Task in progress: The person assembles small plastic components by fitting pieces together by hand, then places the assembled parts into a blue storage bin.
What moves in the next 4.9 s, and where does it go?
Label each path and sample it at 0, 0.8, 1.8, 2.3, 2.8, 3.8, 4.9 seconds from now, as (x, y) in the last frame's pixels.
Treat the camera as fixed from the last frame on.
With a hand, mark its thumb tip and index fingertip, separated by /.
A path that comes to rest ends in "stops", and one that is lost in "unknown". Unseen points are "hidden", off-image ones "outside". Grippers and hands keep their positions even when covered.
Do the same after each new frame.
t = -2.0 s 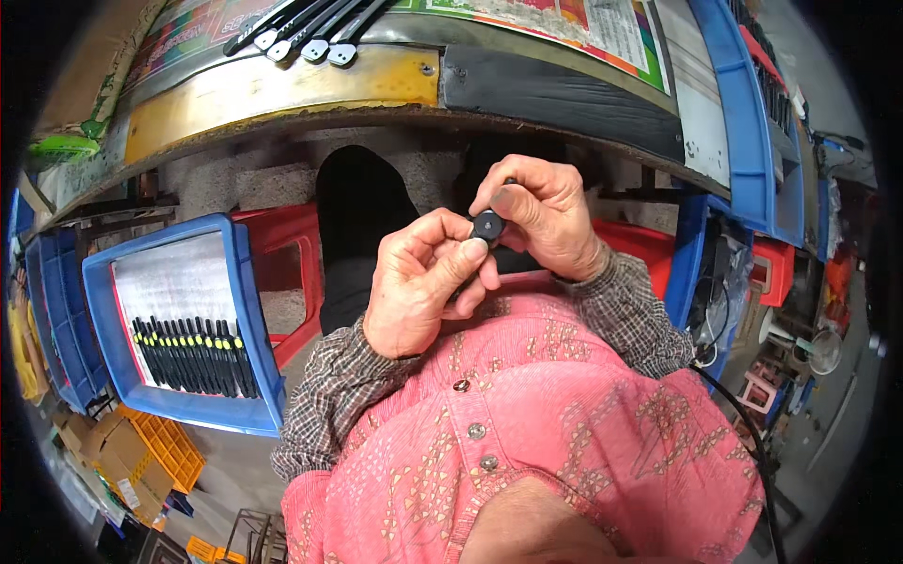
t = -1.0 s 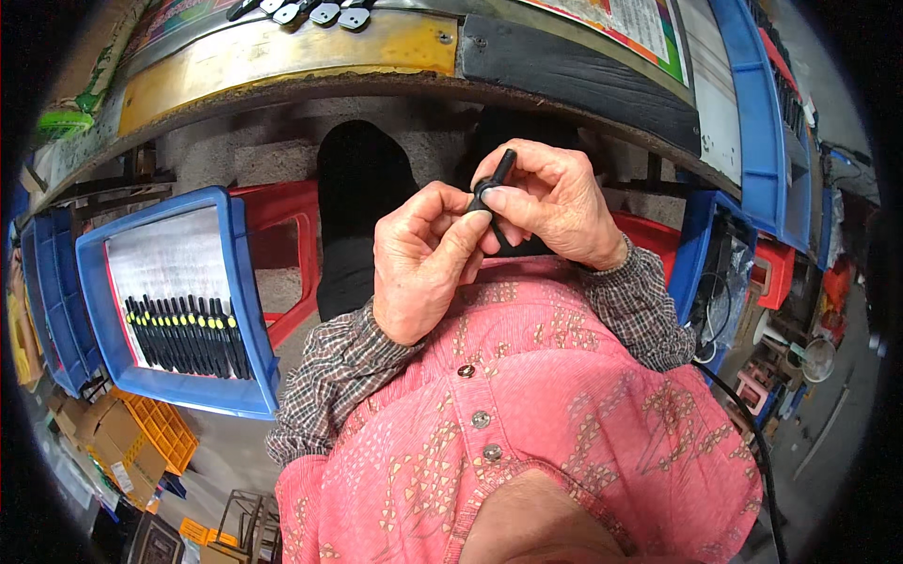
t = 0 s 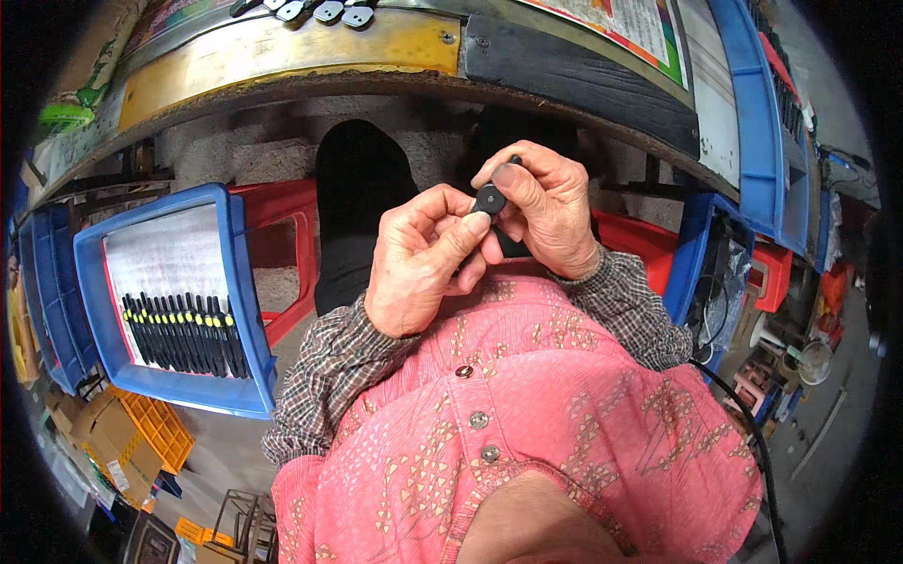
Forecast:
black plastic compass assembly: (487, 204) (477, 196) (465, 187) (465, 187) (464, 186) (478, 206) (483, 194)
left hand: (484, 218)/(487, 222) (478, 216)/(477, 217) (468, 209)/(469, 211) (469, 208)/(467, 211) (466, 206)/(464, 209) (473, 216)/(478, 216) (477, 207)/(482, 178)
right hand: (496, 169)/(483, 181) (480, 191)/(479, 189) (471, 188)/(478, 190) (468, 189)/(471, 189) (464, 185)/(472, 191) (488, 174)/(473, 182) (720, 124)/(717, 107)

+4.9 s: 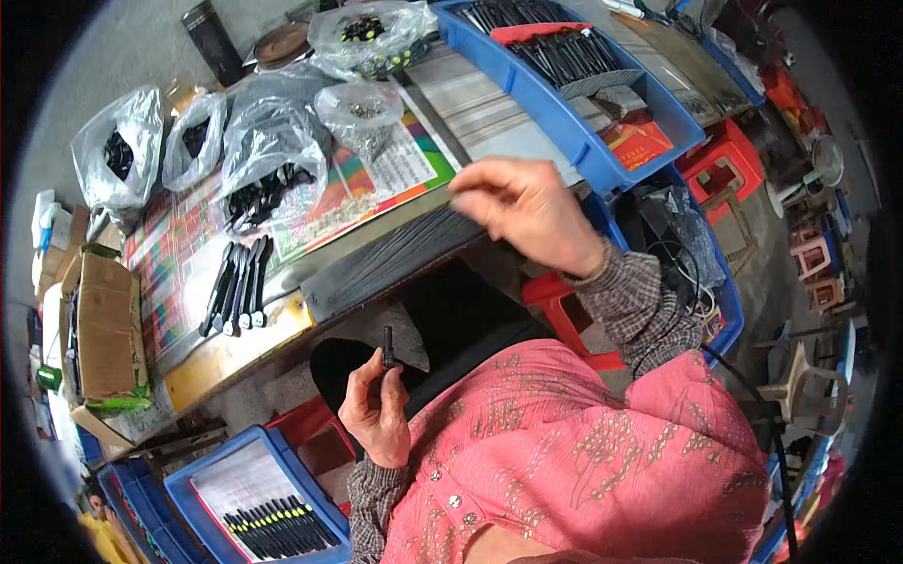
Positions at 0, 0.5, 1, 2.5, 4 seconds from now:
black plastic compass assembly: (388, 364) (391, 356) (364, 359) stops
left hand: (390, 373)/(381, 356) (393, 369)/(385, 354) (367, 372)/(360, 356) (363, 381)/(357, 366) (365, 380)/(358, 362)
right hand: (459, 207)/(453, 194) (424, 63)/(426, 61) (371, 37)/(373, 34) (370, 172)/(361, 160) (387, 356)/(371, 345)

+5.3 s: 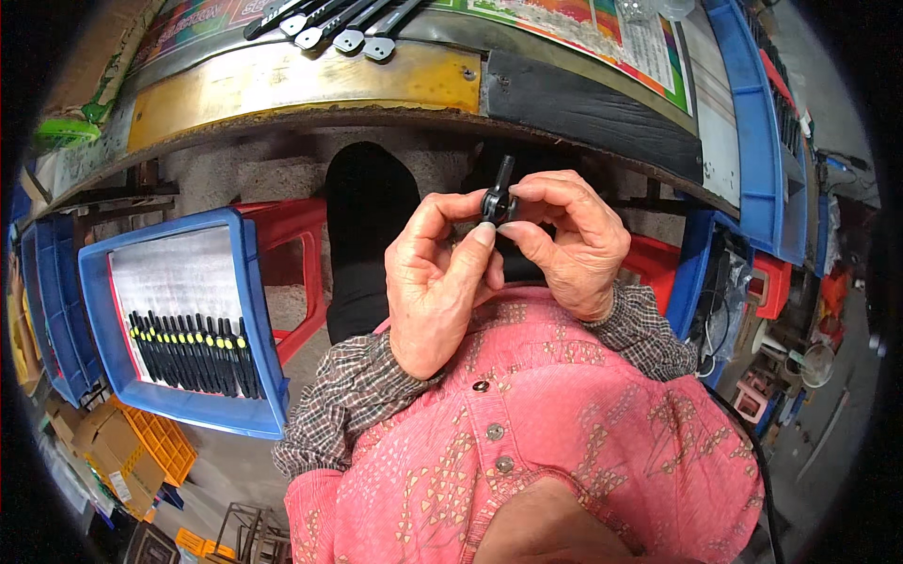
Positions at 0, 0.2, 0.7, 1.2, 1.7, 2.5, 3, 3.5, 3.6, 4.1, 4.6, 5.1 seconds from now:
right hand: (505, 225)/(520, 190) (507, 226)/(523, 189) (508, 223)/(524, 187) (507, 224)/(524, 191) (506, 218)/(520, 192) (513, 197)/(523, 209) (505, 204)/(520, 216) (504, 203)/(526, 201) (500, 206)/(525, 200) (493, 221)/(517, 195) (497, 209)/(520, 206) (495, 206)/(519, 192)

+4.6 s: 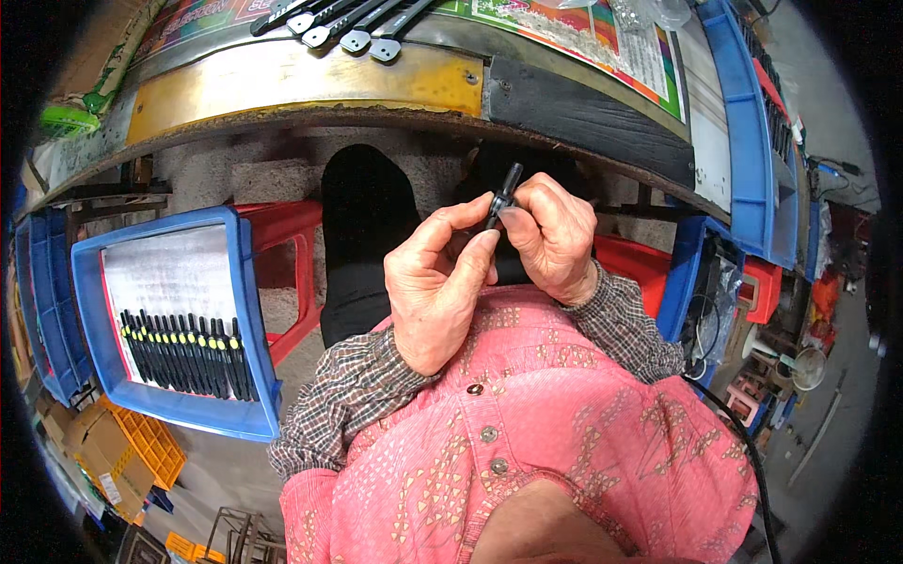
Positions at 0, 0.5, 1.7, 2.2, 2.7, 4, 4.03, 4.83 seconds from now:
black plastic compass assembly: (499, 207) (496, 208) (482, 223) (482, 225) (476, 221) (471, 212) (467, 210) (447, 234)
small round plastic cap: (509, 204) (506, 205) (489, 222) (492, 222) (486, 218) hidden hidden hidden
left hand: (492, 239)/(491, 203) (491, 238)/(488, 202) (478, 255)/(476, 216) (473, 257)/(474, 221) (467, 254)/(466, 216) (464, 245)/(458, 209) (461, 245)/(456, 209) (441, 266)/(432, 229)
right hand: (495, 211)/(517, 209) (494, 209)/(516, 195) (493, 215)/(507, 169) (477, 227)/(504, 216) (472, 235)/(501, 217) (480, 198)/(486, 192) (479, 197)/(486, 192) (453, 224)/(466, 210)

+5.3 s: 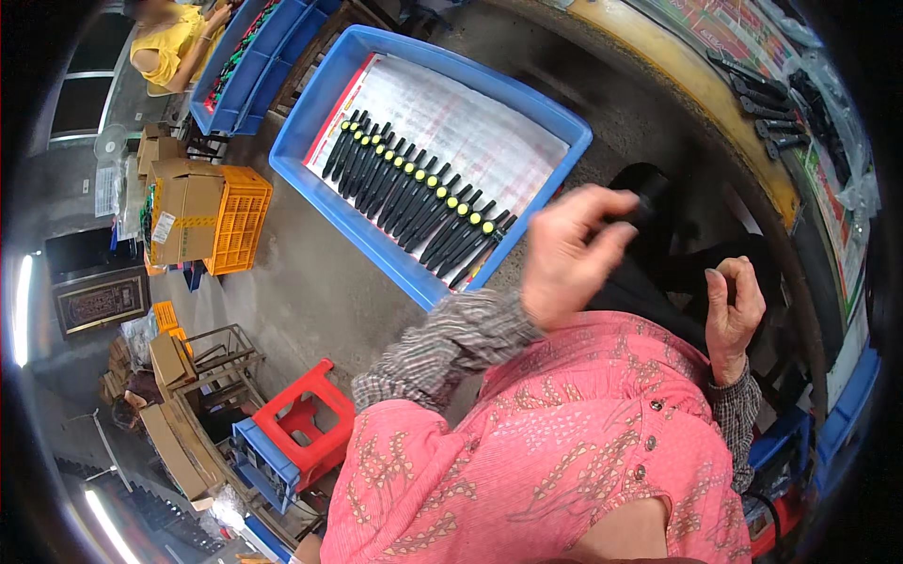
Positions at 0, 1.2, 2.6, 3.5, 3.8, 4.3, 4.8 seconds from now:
black plastic compass assembly: (631, 213) (326, 133) (330, 134) (332, 140) stops
left hand: (624, 231)/(628, 203) (331, 138)/(326, 127) (332, 132)/(327, 131) (327, 127)/(332, 127) stops
right hand: (712, 267)/(722, 276) (688, 278)/(703, 283) (695, 269)/(706, 275) (685, 263)/(695, 268) stops

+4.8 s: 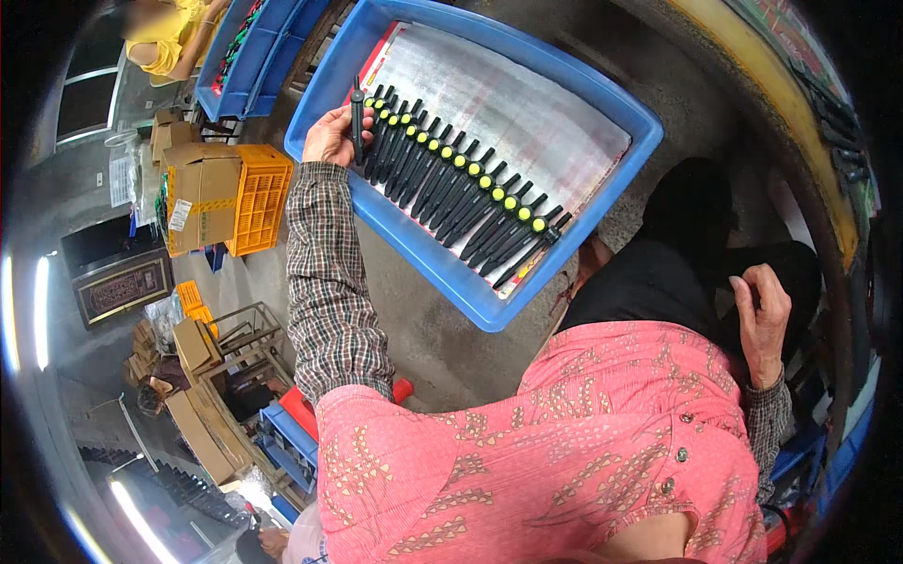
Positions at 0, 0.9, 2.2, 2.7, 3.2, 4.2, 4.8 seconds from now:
black plastic compass assembly: (357, 120) (351, 127) (410, 107) (410, 107) hidden hidden hidden
black plastic compass leg: (803, 77) (803, 77) (803, 77) (803, 77) (796, 64) (779, 37) (832, 106)
left hand: (348, 109)/(358, 106) (353, 115)/(350, 104) (765, 57)/(773, 47) (783, 65)/(789, 59) (767, 57)/(772, 46) (755, 31)/(758, 24) unknown
right hand: (738, 277)/(749, 283) (740, 277)/(750, 283) (772, 310)/(789, 316) (780, 318)/(795, 325) (810, 329)/(824, 335) unknown

